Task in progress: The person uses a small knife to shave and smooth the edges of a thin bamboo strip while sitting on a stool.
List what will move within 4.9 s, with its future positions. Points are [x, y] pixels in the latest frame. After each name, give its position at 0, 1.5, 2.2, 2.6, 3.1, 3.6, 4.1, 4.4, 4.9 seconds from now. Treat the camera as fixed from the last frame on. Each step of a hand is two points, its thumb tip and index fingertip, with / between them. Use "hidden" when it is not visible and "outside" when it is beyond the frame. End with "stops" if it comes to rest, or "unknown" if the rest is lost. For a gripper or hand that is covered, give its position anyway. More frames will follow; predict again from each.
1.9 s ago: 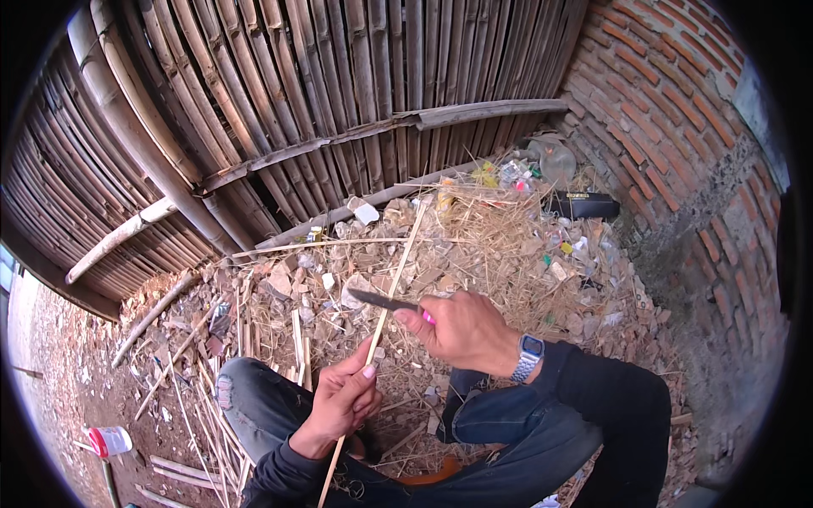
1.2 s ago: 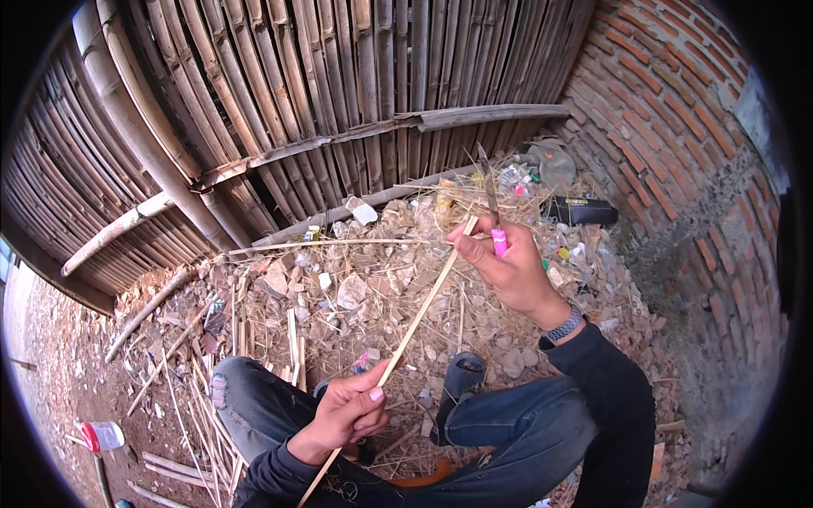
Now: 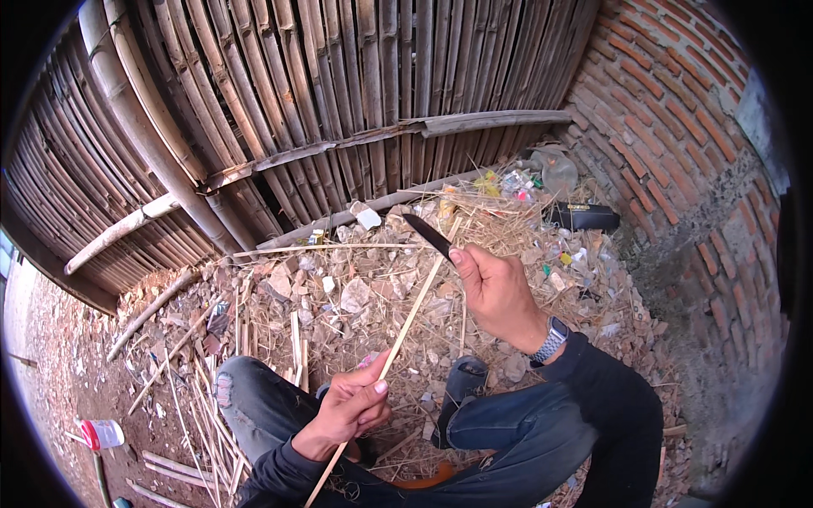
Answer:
thin bamboo strip: [395, 349] [380, 357] [384, 340] [384, 341] [406, 359] [446, 354] [446, 332] [419, 325] [419, 323]
small knife with pink handle: [451, 251] [454, 240] [400, 333] [395, 335] [489, 235] [569, 197] [543, 213] [484, 245] [496, 218]
left hand: [382, 384]/[396, 349] [371, 377]/[394, 347] [374, 368]/[391, 337] [378, 372]/[391, 337] [394, 387]/[412, 354] [403, 401]/[426, 377] [398, 400]/[417, 371] [389, 391]/[399, 360] [389, 386]/[403, 355]
right hand: [453, 256]/[465, 275] [457, 238]/[468, 265] [413, 329]/[429, 340] [408, 323]/[429, 336] [458, 253]/[460, 256] [546, 191]/[540, 209] [549, 205]/[546, 234] [497, 233]/[506, 266] [489, 226]/[493, 258]

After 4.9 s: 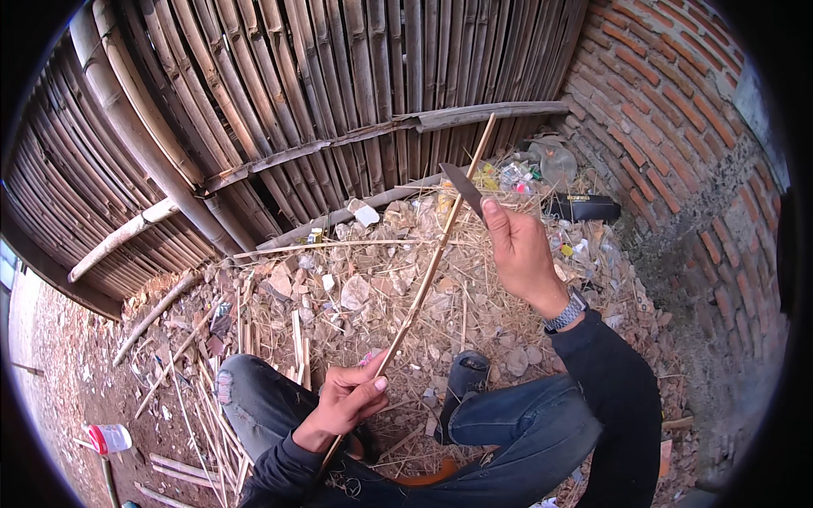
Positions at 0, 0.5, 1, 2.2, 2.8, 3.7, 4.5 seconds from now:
thin bamboo strip: [410, 317] [396, 319] [395, 309] [409, 311] [395, 302] [401, 302] [406, 313]
small knife with pink handle: [483, 210] [453, 240] [431, 282] [426, 285] [450, 253] [446, 265] [419, 296]
left hand: [382, 382]/[395, 351] [369, 381]/[382, 350] [367, 376]/[380, 343] [390, 372]/[385, 340] [372, 365]/[383, 337] [380, 371]/[382, 339] [383, 370]/[383, 351]
right hand: [475, 218]/[482, 250] [454, 234]/[466, 267] [431, 275]/[454, 311] [433, 293]/[439, 297] [426, 268]/[441, 274] [428, 279]/[454, 300] [418, 310]/[432, 307]

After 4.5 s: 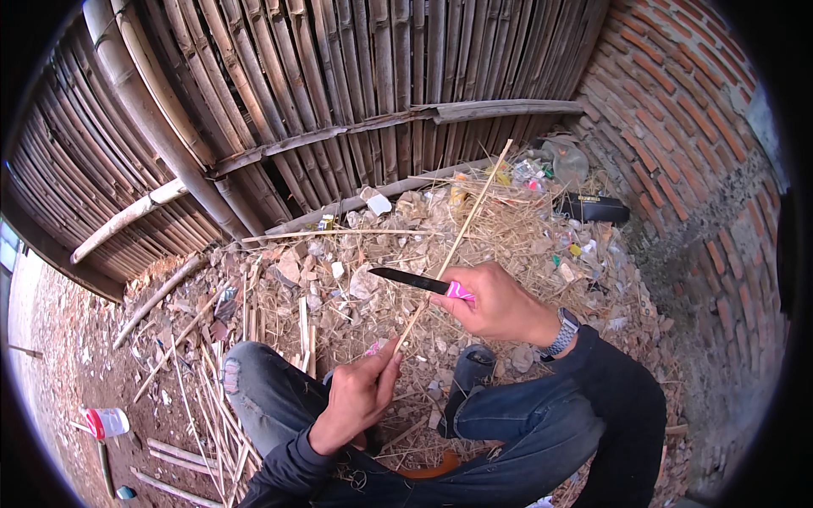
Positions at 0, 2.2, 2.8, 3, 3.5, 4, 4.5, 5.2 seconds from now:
thin bamboo strip: [424, 304] [469, 297] [425, 294] [423, 286] [432, 296] [433, 307] [432, 305] [409, 290]
small knife with pink handle: [440, 287] [505, 240] [458, 297] [501, 247] [448, 291] [428, 324] [439, 298] [438, 299]
left hand: [398, 361]/[398, 342] [425, 348]/[430, 303] [406, 339]/[424, 315] [399, 339]/[418, 318] [413, 350]/[420, 321] [419, 350]/[420, 347] [416, 346]/[425, 325] [392, 330]/[406, 301]
right hand: [439, 301]/[452, 299] [479, 254]/[487, 274] [452, 304]/[478, 304] [484, 259]/[506, 268] [446, 305]/[458, 288] [448, 321]/[455, 313] [450, 310]/[456, 300] [434, 309]/[456, 315]

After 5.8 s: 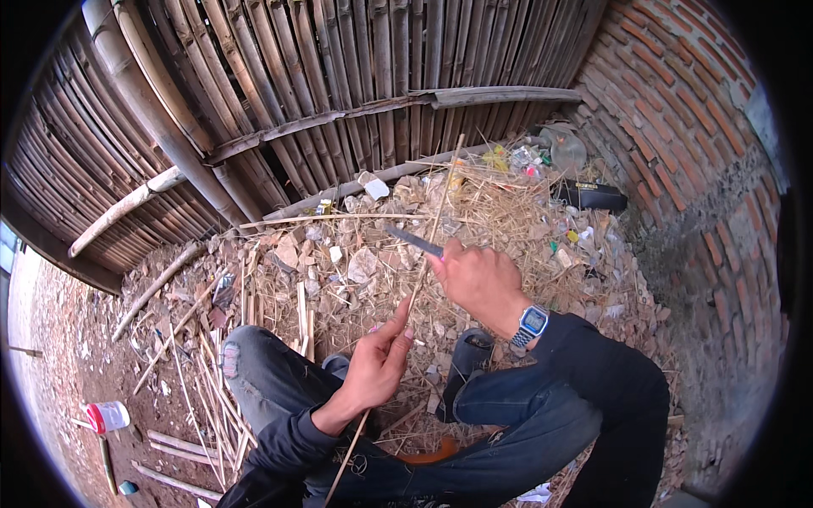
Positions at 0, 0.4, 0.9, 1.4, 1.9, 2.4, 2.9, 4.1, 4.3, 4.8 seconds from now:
thin bamboo strip: [418, 284] [414, 271] [422, 282] [403, 266] [422, 271] [428, 273] [434, 276] [428, 282] [418, 276] [421, 279]
small knife with pink handle: [440, 251] [479, 235] [421, 285] [455, 222] [439, 266] [444, 260] [446, 259] [484, 208] [465, 222] [448, 260]
left hand: [412, 336]/[410, 301] [405, 327]/[406, 290] [410, 327]/[407, 293] [375, 303]/[398, 285] [389, 319]/[416, 302] [405, 329]/[409, 300] [407, 334]/[420, 308] [406, 336]/[418, 303] [397, 332]/[410, 298] [398, 337]/[410, 302]
right hand: [438, 254]/[466, 256] [457, 252]/[472, 245] [421, 303]/[439, 302] [460, 226]/[469, 243] [443, 263]/[452, 294] [426, 290]/[452, 277] [437, 283]/[445, 288] [471, 231]/[480, 263] [465, 230]/[476, 262] [454, 250]/[478, 295]

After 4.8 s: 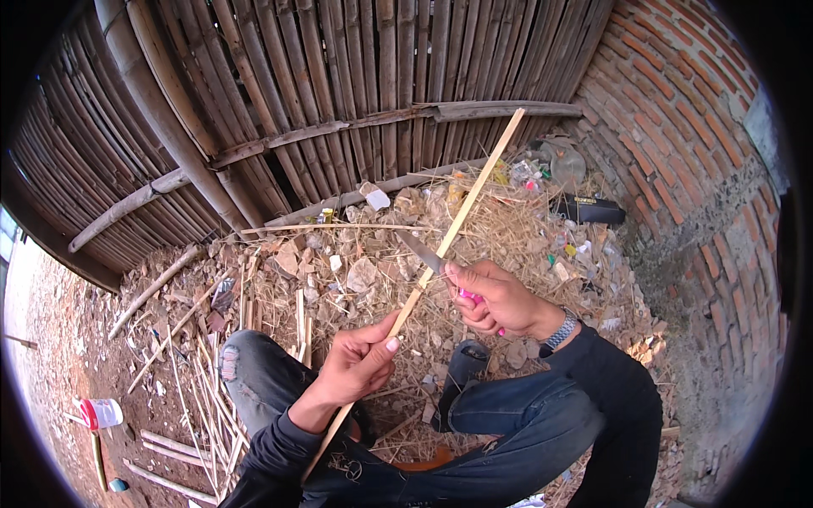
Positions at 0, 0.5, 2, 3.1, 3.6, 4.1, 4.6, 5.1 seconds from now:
thin bamboo strip: [419, 288] [429, 296] [404, 274] [408, 278] [405, 289] [400, 276] [422, 292] [439, 305]
small knife with pink handle: [446, 271] [447, 279] [434, 278] [434, 282] [430, 292] [452, 248] [469, 225] [515, 208]
left hand: [396, 344]/[408, 311] [410, 347]/[406, 312] [390, 328]/[397, 298] [394, 335]/[398, 302] [395, 344]/[389, 312] [377, 328]/[399, 302] [389, 342]/[414, 319] [414, 361]/[420, 328]
right hand: [452, 261]/[475, 305] [438, 298]/[444, 288] [436, 276]/[447, 286] [436, 285]/[449, 302] [432, 298]/[445, 298] [442, 264]/[444, 268] [472, 229]/[472, 252] [518, 207]/[518, 237]

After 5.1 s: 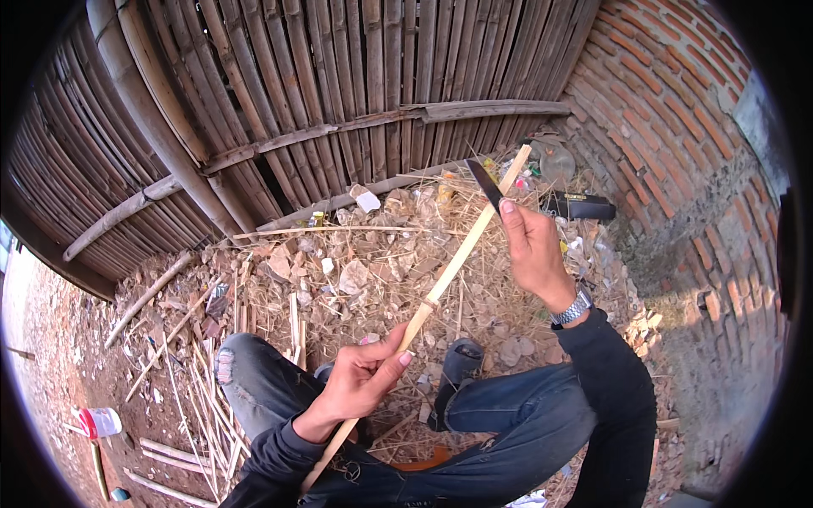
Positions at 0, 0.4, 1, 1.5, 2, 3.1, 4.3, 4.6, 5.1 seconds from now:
thin bamboo strip: [429, 304] [408, 288] [405, 288] [403, 284] [413, 297] [424, 317] [396, 315] [396, 310] [394, 308]
small knife with pink handle: [502, 206] [423, 280] [456, 217] [413, 269] [481, 209] [512, 196] [439, 248] [419, 283] [398, 317]
left hand: [406, 359]/[411, 327] [392, 346]/[399, 312] [389, 347]/[396, 312] [383, 340]/[390, 306] [378, 339]/[407, 321] [404, 363]/[417, 323] [386, 345]/[407, 316] [388, 340]/[407, 314] [382, 340]/[403, 321]
right hand: [504, 205]/[506, 234] [432, 273]/[444, 300] [456, 226]/[462, 254] [421, 258]/[440, 292] [467, 219]/[462, 232] [515, 194]/[514, 230] [450, 241]/[464, 274] [424, 286]/[438, 313] [400, 309]/[424, 345]

